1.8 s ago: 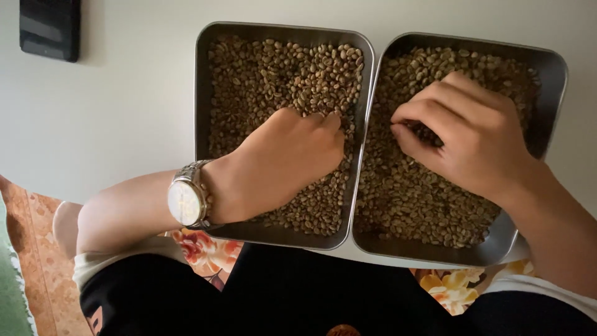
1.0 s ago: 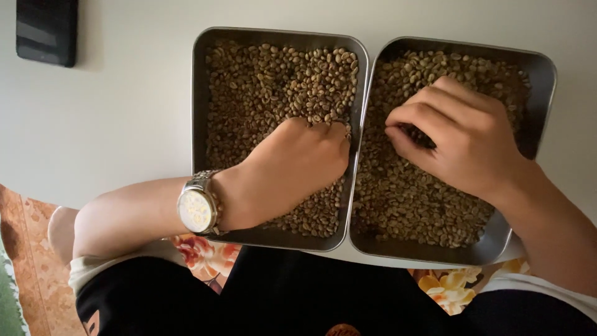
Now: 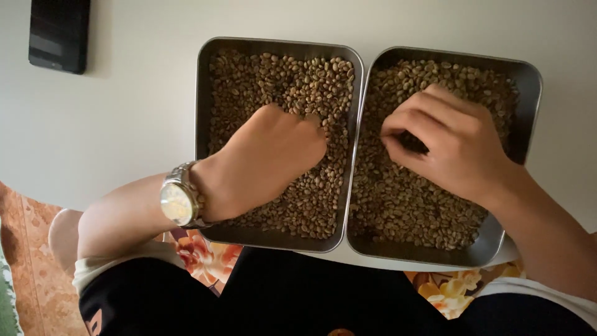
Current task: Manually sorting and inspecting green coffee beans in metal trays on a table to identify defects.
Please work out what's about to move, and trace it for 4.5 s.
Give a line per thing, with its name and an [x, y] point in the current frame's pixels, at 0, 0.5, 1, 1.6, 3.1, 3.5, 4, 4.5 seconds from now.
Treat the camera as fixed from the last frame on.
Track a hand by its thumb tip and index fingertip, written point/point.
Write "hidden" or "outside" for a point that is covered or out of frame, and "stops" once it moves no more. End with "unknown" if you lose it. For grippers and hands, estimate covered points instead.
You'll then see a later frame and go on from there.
left hand: [277, 152]/[283, 156] [286, 149]/[294, 151] [312, 125]/[330, 118] [351, 135]/[363, 132] [293, 117]/[313, 109] [303, 125]/[313, 119] [325, 135]/[326, 121] [333, 137]/[332, 118]
right hand: [388, 126]/[388, 129] [389, 120]/[389, 119] [392, 120]/[392, 121] [376, 149]/[379, 136] [373, 131]/[371, 122] [379, 129]/[378, 127] [456, 110]/[450, 73] [373, 129]/[367, 107]

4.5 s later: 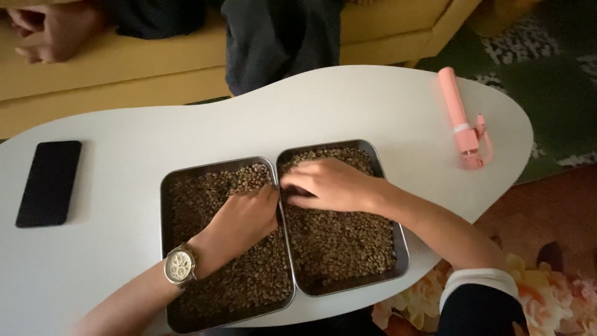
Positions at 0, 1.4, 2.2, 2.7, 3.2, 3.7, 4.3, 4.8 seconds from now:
left hand: [272, 211]/[268, 198] [205, 225]/[214, 219] [242, 208]/[241, 216] [260, 210]/[257, 217] [256, 248]/[254, 250] [257, 248]/[255, 250] [251, 251]/[255, 245] [277, 224]/[274, 231]
right hand: [293, 196]/[286, 183] [295, 199]/[290, 201] [295, 213]/[292, 211] [296, 219]/[298, 221] [292, 213]/[298, 214] [293, 214]/[298, 215] [295, 214]/[298, 213] [297, 241]/[293, 232]

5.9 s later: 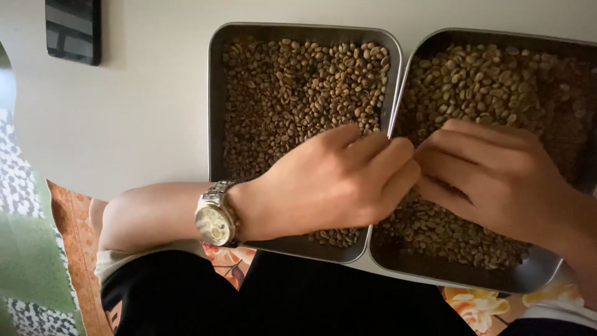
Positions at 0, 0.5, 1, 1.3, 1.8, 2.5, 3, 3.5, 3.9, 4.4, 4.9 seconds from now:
small bunch of green coffee beans: hidden hidden hidden [432, 166] hidden hidden hidden [452, 172] [457, 179] [443, 161] [446, 175]
left hand: [398, 155]/[388, 164] [342, 180]/[347, 179] [344, 175]/[345, 176] [388, 158]/[385, 151] [392, 160]/[393, 148] [340, 152]/[349, 150] [349, 160]/[351, 157] [385, 146]/[383, 153] [407, 139]/[398, 149] [352, 159]/[361, 151] [395, 151]/[388, 153]
right hand: [426, 167]/[424, 165] [432, 138]/[433, 132] [427, 136]/[431, 136] [414, 158]/[424, 146] [419, 155]/[425, 156] [441, 123]/[436, 129] [430, 127]/[433, 131] [423, 159]/[428, 149] [426, 165]/[431, 162] [423, 140]/[423, 138] [412, 169]/[420, 158]

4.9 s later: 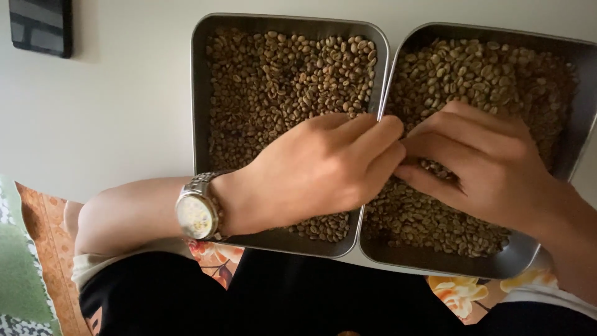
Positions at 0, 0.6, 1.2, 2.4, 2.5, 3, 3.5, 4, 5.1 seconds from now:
small bunch of green coffee beans: [435, 169] [435, 159] [438, 157] [440, 158] [440, 157] [448, 163] [445, 170] hidden hidden
left hand: [386, 145]/[379, 146] [319, 143]/[314, 150] [317, 153]/[313, 157] [310, 152]/[315, 151] [322, 151]/[323, 150] [357, 134]/[365, 136] [396, 146]/[392, 147] [285, 137]/[295, 137] [324, 125]/[322, 130]
right hand: [402, 164]/[410, 153] [418, 135]/[415, 136] [417, 135]/[418, 135] [427, 127]/[424, 132] [425, 128]/[425, 132] [423, 141]/[424, 142] [418, 161]/[426, 150] [432, 131]/[433, 131] [429, 128]/[436, 132]

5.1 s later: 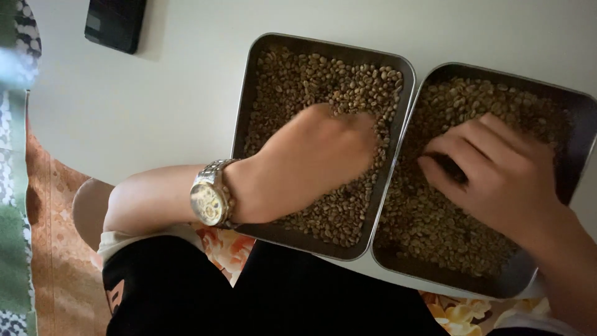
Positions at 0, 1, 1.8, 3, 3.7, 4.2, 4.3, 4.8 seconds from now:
left hand: [341, 138]/[339, 142] [326, 137]/[339, 133] [381, 139]/[386, 133] [343, 140]/[338, 146] [347, 137]/[344, 139] [384, 131]/[382, 134] [385, 129]/[385, 133] [394, 136]/[408, 135]
right hand: [431, 147]/[438, 150] [425, 157]/[427, 156] [456, 162]/[455, 144] [465, 163]/[473, 156] [464, 165]/[468, 150] [430, 168]/[430, 155] [427, 163]/[425, 151] [420, 152]/[427, 144]

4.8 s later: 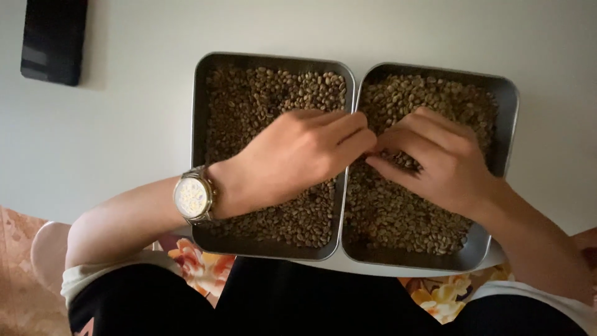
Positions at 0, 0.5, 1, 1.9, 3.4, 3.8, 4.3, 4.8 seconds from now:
small bunch of green coffee beans: [403, 161] [393, 160] [393, 160] [394, 165] [395, 163] [396, 169] [396, 176] hidden
left hand: [349, 140]/[360, 138] [296, 138]/[309, 130] [298, 141]/[308, 134] [307, 131]/[313, 131] [339, 142]/[338, 142] [357, 153]/[355, 155] [355, 161]/[364, 156] [317, 166]/[304, 147]
right hand: [375, 153]/[380, 145] [369, 153]/[375, 148] [369, 151]/[374, 148] [370, 155]/[373, 152] [372, 155]/[374, 150] [374, 161]/[379, 153] [369, 166]/[386, 165] [379, 162]/[386, 164]

